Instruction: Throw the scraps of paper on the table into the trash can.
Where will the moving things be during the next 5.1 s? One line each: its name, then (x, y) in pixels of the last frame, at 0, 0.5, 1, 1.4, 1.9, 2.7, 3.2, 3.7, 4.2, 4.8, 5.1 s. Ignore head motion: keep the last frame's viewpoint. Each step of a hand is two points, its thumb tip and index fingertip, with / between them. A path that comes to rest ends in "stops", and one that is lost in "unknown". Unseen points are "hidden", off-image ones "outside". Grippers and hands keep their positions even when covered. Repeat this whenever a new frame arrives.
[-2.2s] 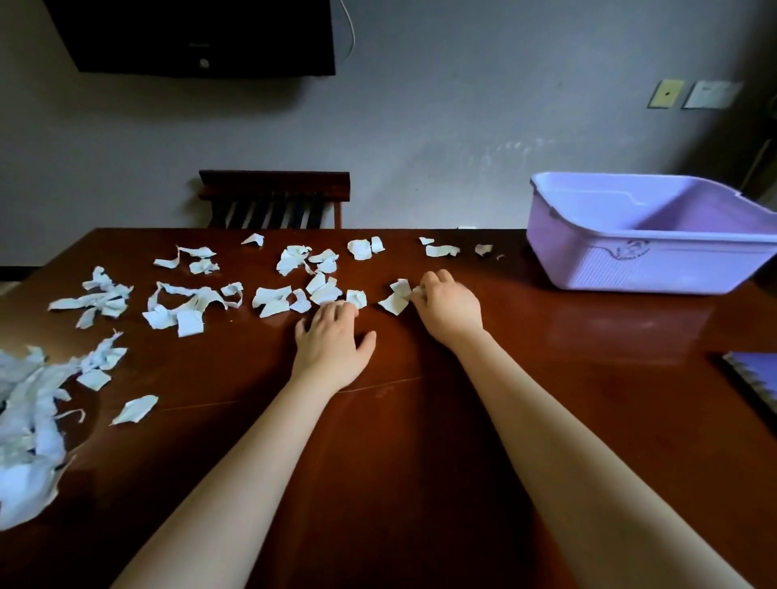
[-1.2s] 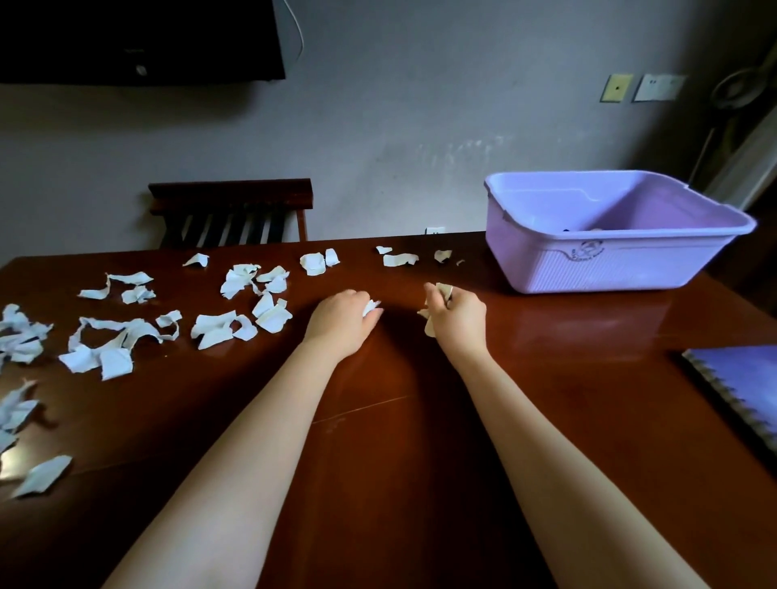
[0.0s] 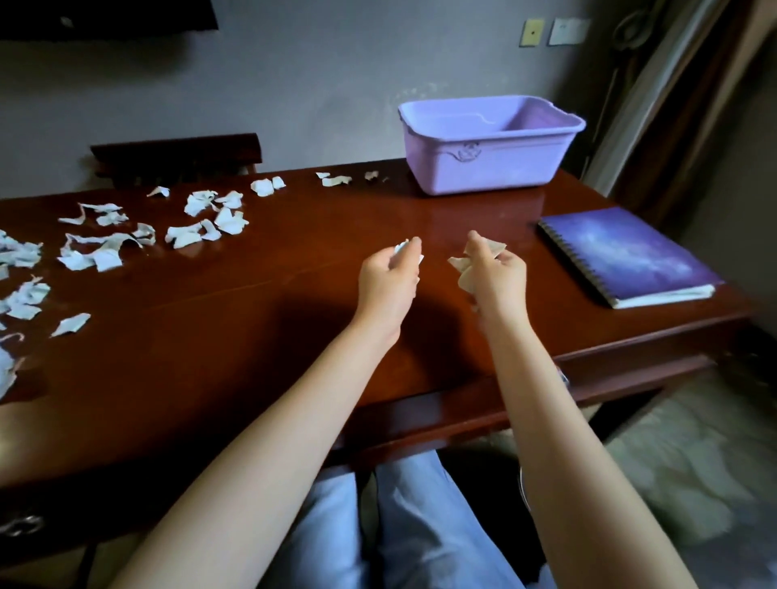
small bunch of white paper scraps: (474, 262) (612, 374) (605, 462) (592, 482) hidden hidden hidden hidden hidden hidden hidden
small bunch of white paper scraps: (406, 250) (573, 361) (581, 437) (571, 437) (584, 450) hidden hidden hidden hidden hidden hidden
left hand: (417, 237)/(420, 261) (585, 353)/(585, 390) (590, 437)/(589, 455) (577, 436)/(575, 447) (586, 452)/(586, 457) (589, 453)/(588, 466) (602, 439)/(607, 443) (614, 386)/(636, 394) (463, 265)/(479, 266) (312, 209)/(304, 198) (320, 212)/(310, 197)
right hand: (473, 231)/(465, 251) (616, 341)/(611, 364) (616, 443)/(599, 450) (608, 470)/(596, 487) (603, 480)/(584, 489) (605, 480)/(591, 484) (617, 457)/(608, 451) (656, 381)/(653, 380) (538, 260)/(533, 257) (382, 189)/(381, 184) (363, 174)/(379, 164)

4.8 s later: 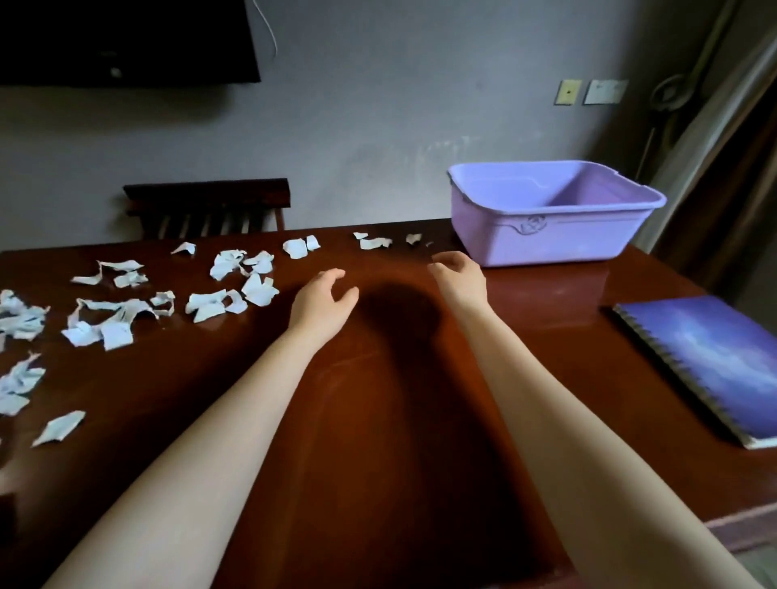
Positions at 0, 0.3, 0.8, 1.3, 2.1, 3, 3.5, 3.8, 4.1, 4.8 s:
bunch of small torn paper pieces: (375, 243) (375, 243) (363, 244) (367, 255) (370, 263) (320, 285) (262, 291) (266, 292) (269, 290) (277, 276)
bunch of torn white paper pieces: (300, 247) (300, 247) (300, 247) (300, 247) (314, 250) (258, 256) (203, 303) (214, 300) (212, 296) (220, 300)
left hand: (354, 285)/(343, 269) (358, 282)/(347, 262) (360, 283)/(349, 261) (343, 273)/(339, 265) (331, 235)/(319, 244) (265, 253)/(254, 276) (219, 294)/(204, 296) (223, 300)/(203, 296) (222, 293)/(197, 298) (228, 294)/(207, 294)
right hand: (434, 264)/(431, 257) (407, 241)/(424, 229) (349, 230)/(370, 209) (364, 247)/(357, 240) (360, 252)/(368, 252) (299, 275)/(308, 271) (257, 303)/(247, 280) (255, 297)/(265, 290) (258, 292)/(269, 289) (262, 274)/(277, 273)

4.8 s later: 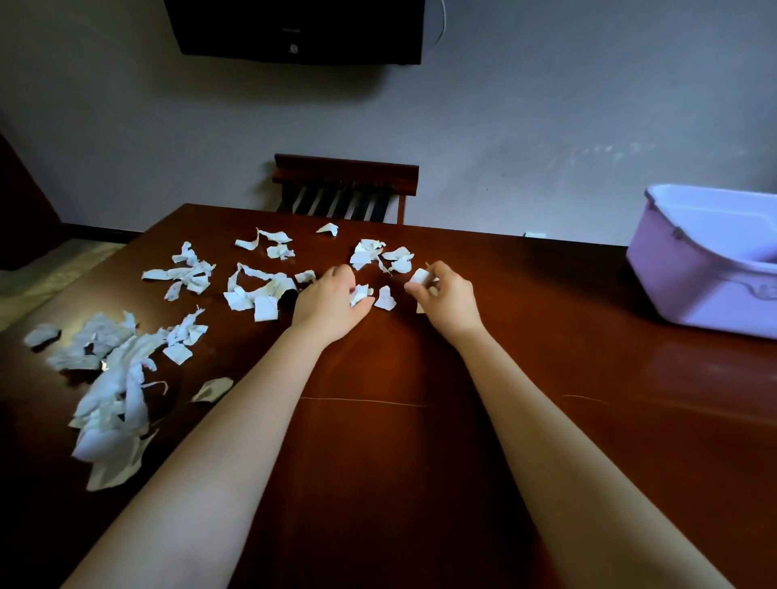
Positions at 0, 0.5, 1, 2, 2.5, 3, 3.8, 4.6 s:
bunch of small torn paper pieces: (422, 283) (421, 283) (427, 278) outside outside outside outside hidden
bunch of torn white paper pieces: (358, 294) (361, 291) (357, 290) (636, 471) outside outside outside hidden
left hand: (368, 290)/(348, 285) (369, 289)/(348, 274) (360, 288)/(352, 285) (677, 439)/(659, 447) outside outside outside outside
right hand: (408, 278)/(421, 279) (408, 278)/(421, 276) (415, 274)/(426, 273) (734, 463)/(757, 492) outside outside outside outside

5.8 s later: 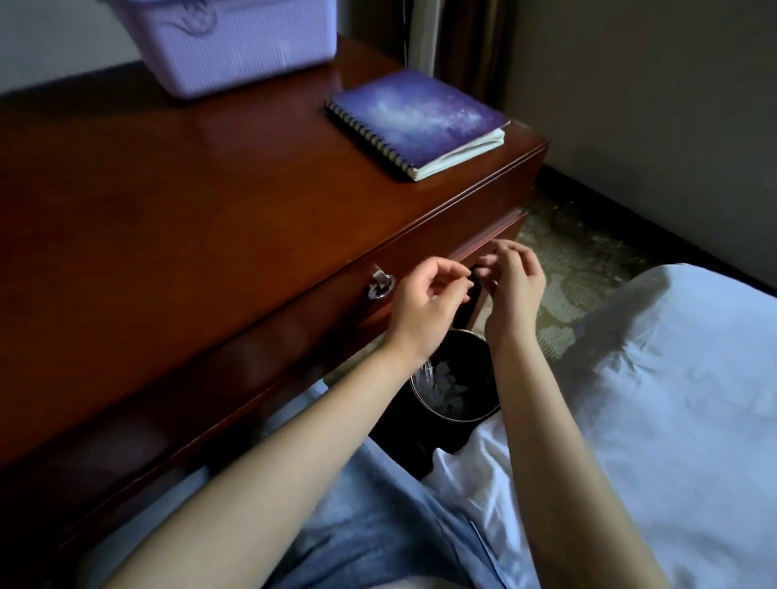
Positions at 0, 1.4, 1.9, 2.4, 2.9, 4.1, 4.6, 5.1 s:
twisted white paper scraps: outside outside outside outside outside outside outside (78, 147)
crumpled white paper scraps: outside outside outside outside outside outside outside (20, 210)
left hand: (463, 282)/(470, 277) outside outside outside outside outside outside outside
right hand: (495, 248)/(494, 246) outside outside outside outside outside outside (47, 121)/(61, 164)

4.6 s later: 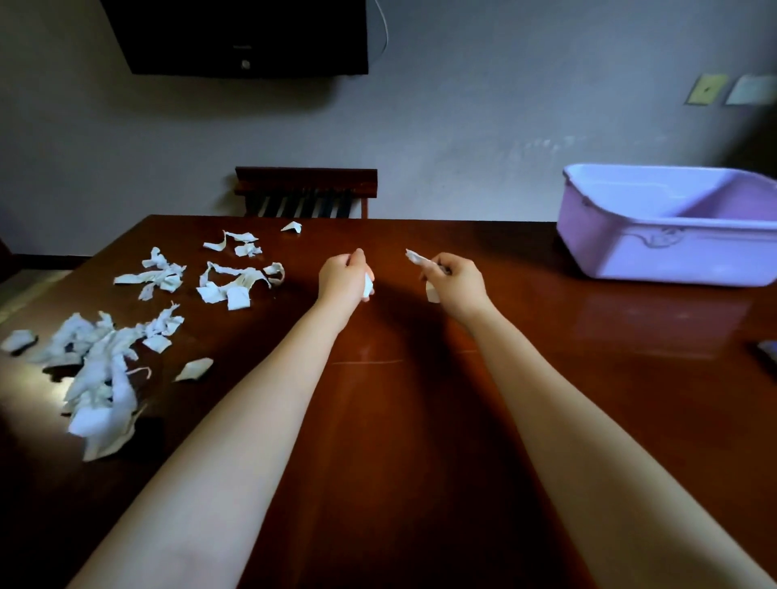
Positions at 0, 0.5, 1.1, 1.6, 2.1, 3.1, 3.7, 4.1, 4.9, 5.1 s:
twisted white paper scraps: (427, 272) (613, 365) outside outside outside hidden hidden hidden hidden hidden
crumpled white paper scraps: (367, 287) (508, 362) outside outside outside hidden hidden hidden hidden hidden
left hand: (357, 247)/(368, 267) (507, 317)/(526, 354) outside outside outside outside outside outside (368, 367)/(383, 363) (257, 361)/(270, 352)
right hand: (417, 255)/(420, 276) (601, 335)/(592, 369) outside outside outside outside outside outside (429, 380)/(418, 381) (322, 373)/(313, 371)

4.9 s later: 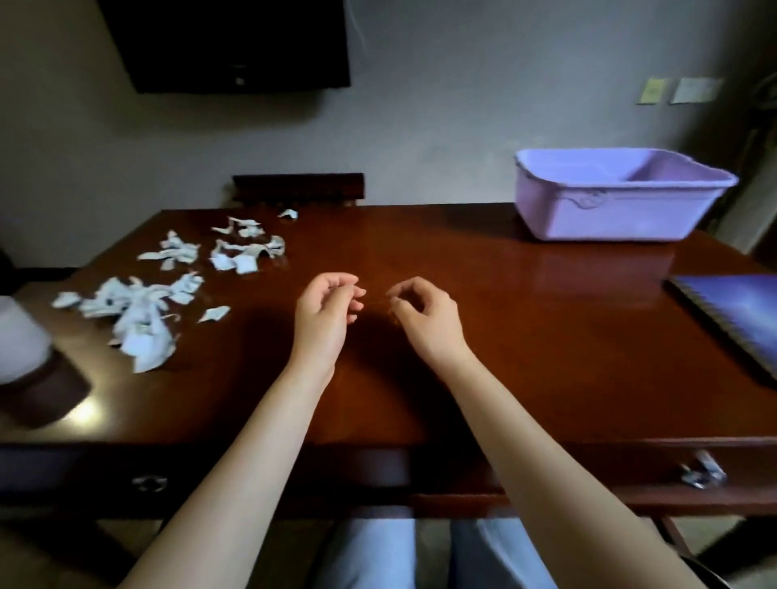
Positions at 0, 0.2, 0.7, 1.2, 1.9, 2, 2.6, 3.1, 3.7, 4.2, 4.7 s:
large bunch of paper strips: (146, 330) (146, 330) (146, 330) (149, 334) (92, 327) (95, 326) (121, 325) (148, 321) (142, 295) (169, 274) (144, 319)
small cluster of torn paper strips: (185, 288) (185, 288) (185, 288) (185, 288) (185, 288) (185, 288) (209, 303) (223, 302) (242, 277) (265, 291) (230, 310)
left hand: (349, 284)/(359, 278) (265, 285)/(275, 276) (181, 333)/(117, 300) (141, 324)/(129, 319) (79, 314)/(86, 313) (84, 314)/(88, 310) (111, 320)/(105, 330) (138, 311)/(125, 309) (138, 283)/(132, 288) (169, 257)/(161, 259) (140, 304)/(117, 295)
right hand: (396, 295)/(388, 296) (315, 296)/(308, 295) (235, 307)/(234, 296) (215, 300)/(213, 292) (157, 298)/(164, 250) (157, 302)/(162, 262) (188, 289)/(193, 288) (196, 312)/(206, 295) (207, 281)/(223, 284) (234, 303)/(243, 292) (214, 316)/(224, 312)

